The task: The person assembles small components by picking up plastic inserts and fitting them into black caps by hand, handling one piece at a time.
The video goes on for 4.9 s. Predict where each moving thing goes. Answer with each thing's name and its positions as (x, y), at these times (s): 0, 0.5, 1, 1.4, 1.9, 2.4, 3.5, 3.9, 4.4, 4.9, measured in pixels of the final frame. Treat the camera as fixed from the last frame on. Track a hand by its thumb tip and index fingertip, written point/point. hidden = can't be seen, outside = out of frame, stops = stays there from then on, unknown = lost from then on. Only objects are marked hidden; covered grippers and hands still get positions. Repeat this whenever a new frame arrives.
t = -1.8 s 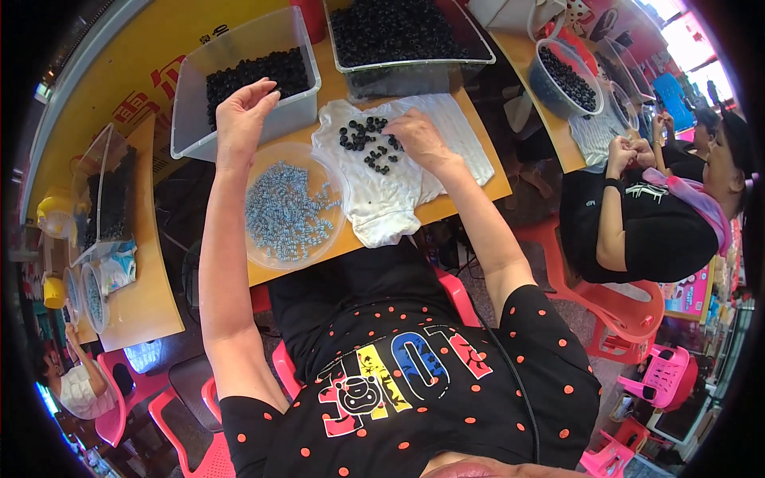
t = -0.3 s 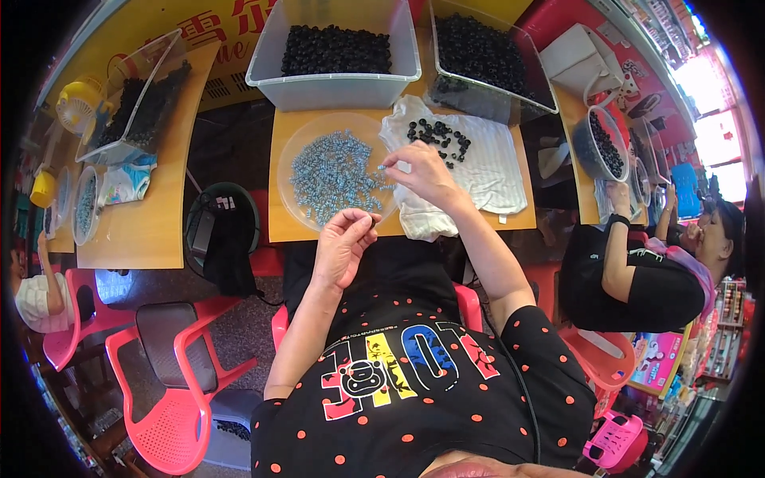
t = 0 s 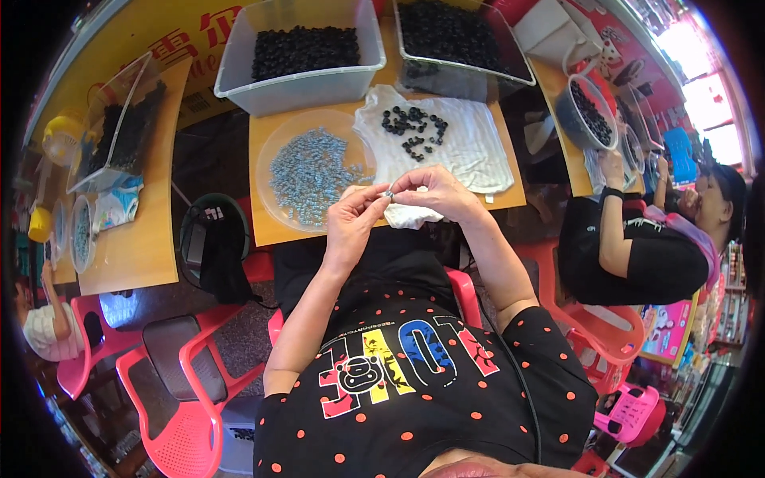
small light blue insert: (388, 195) (420, 186) (424, 177) (422, 184) (421, 193) (420, 188) (428, 192) (431, 194) (436, 190) (412, 202)
left hand: (386, 200)/(387, 186) (415, 190)/(415, 182) (412, 181)/(408, 171) (403, 208)/(402, 199) (416, 201)/(417, 190) (413, 192)/(413, 188) (418, 204)/(420, 194) (410, 202)/(412, 196) (394, 202)/(399, 194) (395, 206)/(397, 194)
right hand: (398, 196)/(394, 194) (427, 193)/(425, 185) (431, 186)/(430, 181) (421, 202)/(420, 192) (428, 195)/(425, 189) (429, 191)/(426, 185) (429, 199)/(421, 200) (433, 199)/(435, 193) (439, 195)/(439, 188) (418, 209)/(420, 201)

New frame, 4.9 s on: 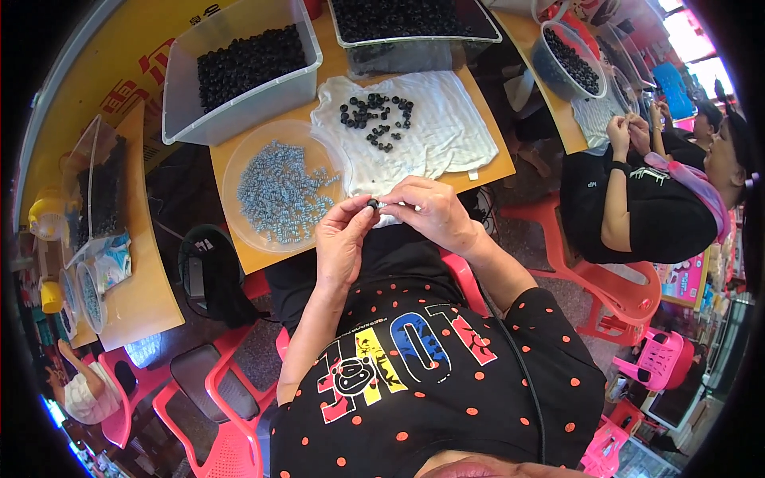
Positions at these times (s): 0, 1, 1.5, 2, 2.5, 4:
black round cap: (373, 204) (369, 214) (369, 183) (367, 190) (371, 195) (236, 57)
small black plug: hidden (390, 148) (389, 170) (372, 190) hidden hidden
left hand: (366, 210)/(367, 196) (358, 215)/(365, 205) (359, 188)/(361, 176) (355, 192)/(360, 182) (361, 196)/(364, 184) (238, 61)/(237, 52)
right hand: (390, 210)/(390, 201) (396, 154)/(393, 145) (397, 173)/(389, 164) (382, 194)/(381, 185) (383, 202)/(383, 192) (414, 105)/(412, 96)

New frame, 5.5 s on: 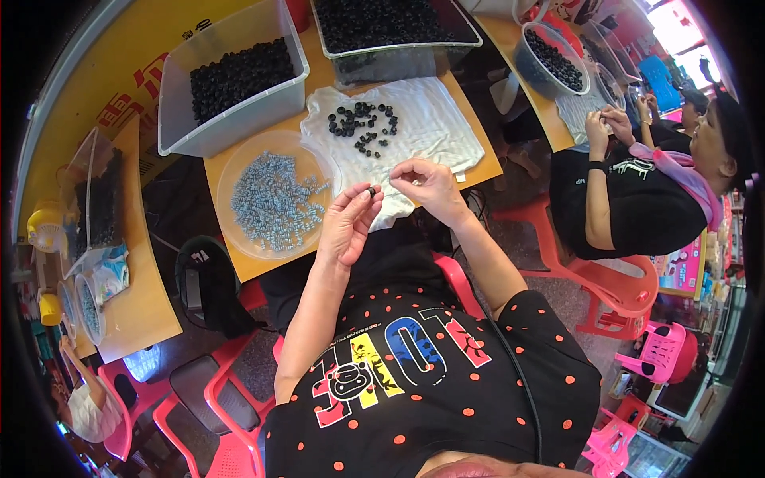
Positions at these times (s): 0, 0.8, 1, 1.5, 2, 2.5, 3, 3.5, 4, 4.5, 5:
black round cap: (372, 191) (375, 202) (366, 197) (355, 188) (357, 194) (307, 130) (267, 79) hidden hidden hidden hidden
small black plug: hidden (376, 155) (377, 151) (365, 187) hidden hidden hidden hidden hidden hidden hidden
black round cap: hidden hidden hidden hidden hidden (383, 108) (381, 108) (374, 149) (349, 191) (354, 201) (364, 212)
left hand: (365, 193)/(366, 184) (367, 205)/(372, 197) (359, 200)/(363, 192) (350, 192)/(349, 186) (354, 196)/(355, 187) (362, 203)/(356, 195) (265, 87)/(262, 78) (357, 168)/(357, 152) (351, 200)/(350, 183) (348, 209)/(347, 189) (358, 217)/(358, 202)
right hand: (396, 182)/(395, 174) (383, 162)/(383, 159) (378, 157)/(381, 149) (372, 191)/(369, 180) (372, 198)/(371, 186) (371, 211)/(364, 199) (392, 112)/(392, 102) (384, 144)/(378, 143) (396, 165)/(392, 163) (393, 196)/(391, 189) (377, 215)/(379, 207)

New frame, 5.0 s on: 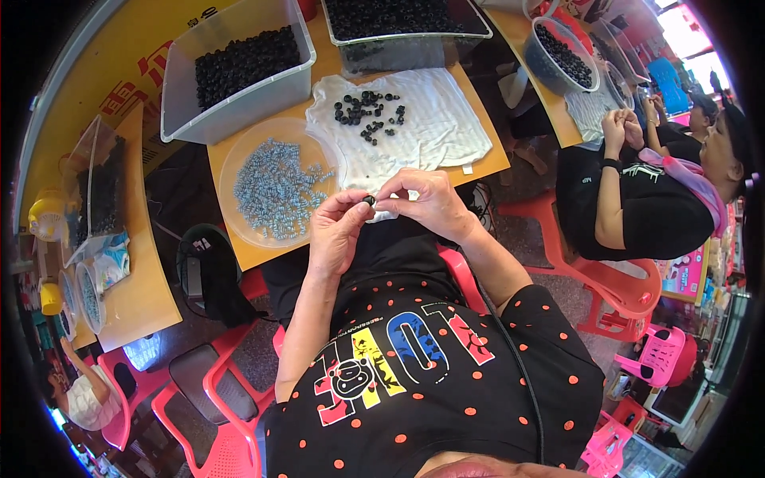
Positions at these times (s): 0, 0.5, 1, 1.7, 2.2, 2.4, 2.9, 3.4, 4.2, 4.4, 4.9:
black round cap: (369, 201) (367, 200) (365, 199) (318, 195) (340, 196) (351, 199) (359, 200) (366, 200) (355, 194) stops
small black plug: hidden hidden hidden hidden hidden hidden hidden (376, 142) (369, 189) (364, 194) hidden
left hand: (363, 207)/(363, 191) (369, 207)/(378, 200) (353, 198)/(362, 192) (308, 203)/(314, 186) (334, 203)/(334, 188) (345, 205)/(344, 192) (358, 212)/(366, 206) (356, 201)/(365, 195) (347, 196)/(351, 188) (348, 199)/(351, 189) (353, 201)/(354, 189)
right hand: (382, 205)/(385, 196) (377, 216)/(372, 199) (386, 165)/(382, 157) (368, 204)/(364, 198) (374, 194)/(373, 187) (370, 202)/(370, 194) (367, 217)/(364, 203) (381, 151)/(380, 141) (377, 192)/(373, 183) (372, 200)/(370, 190) (373, 204)/(373, 194)

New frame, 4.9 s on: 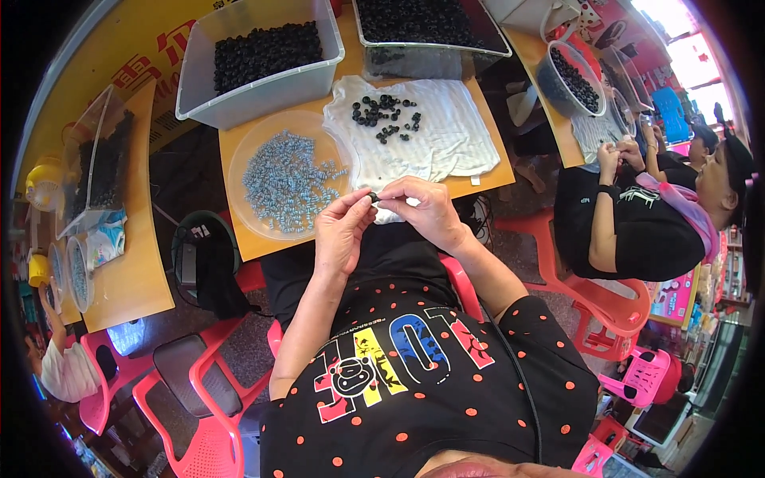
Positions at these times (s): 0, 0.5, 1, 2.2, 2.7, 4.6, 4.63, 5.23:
black round cap: (373, 196) (378, 205) (375, 200) (376, 174) (370, 179) stops
left hand: (364, 201)/(366, 189) (370, 203)/(363, 185) (370, 201)/(365, 189) (368, 174)/(370, 169) (361, 181)/(363, 173) (367, 187)/(366, 178) stops
right hand: (384, 205)/(386, 195) (384, 212)/(370, 196) (380, 206)/(370, 196) (389, 169)/(383, 159) (390, 169)/(389, 162) (392, 178)/(385, 171) (390, 180)/(385, 173) (386, 188)/(387, 181)

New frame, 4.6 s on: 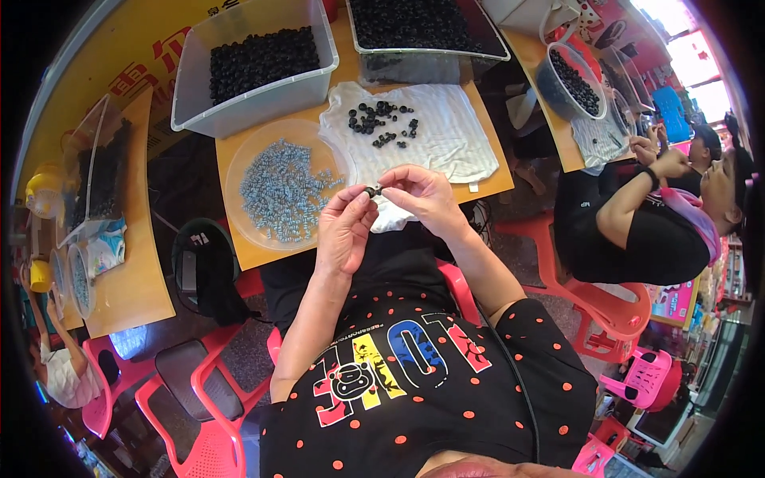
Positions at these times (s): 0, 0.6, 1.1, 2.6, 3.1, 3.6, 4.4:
black round cap: (371, 191) (370, 192) (370, 196) (365, 201) (368, 207) hidden hidden
left hand: (362, 197)/(361, 188) (364, 200)/(362, 187) (365, 199)/(366, 191) (359, 207)/(357, 194) (361, 210)/(362, 197) (365, 210)/(362, 200) (324, 140)/(322, 126)
right hand: (386, 190)/(381, 182) (382, 199)/(383, 191) (379, 203)/(379, 194) (379, 211)/(379, 201) (380, 211)/(379, 192) (375, 218)/(368, 204) (370, 146)/(375, 136)

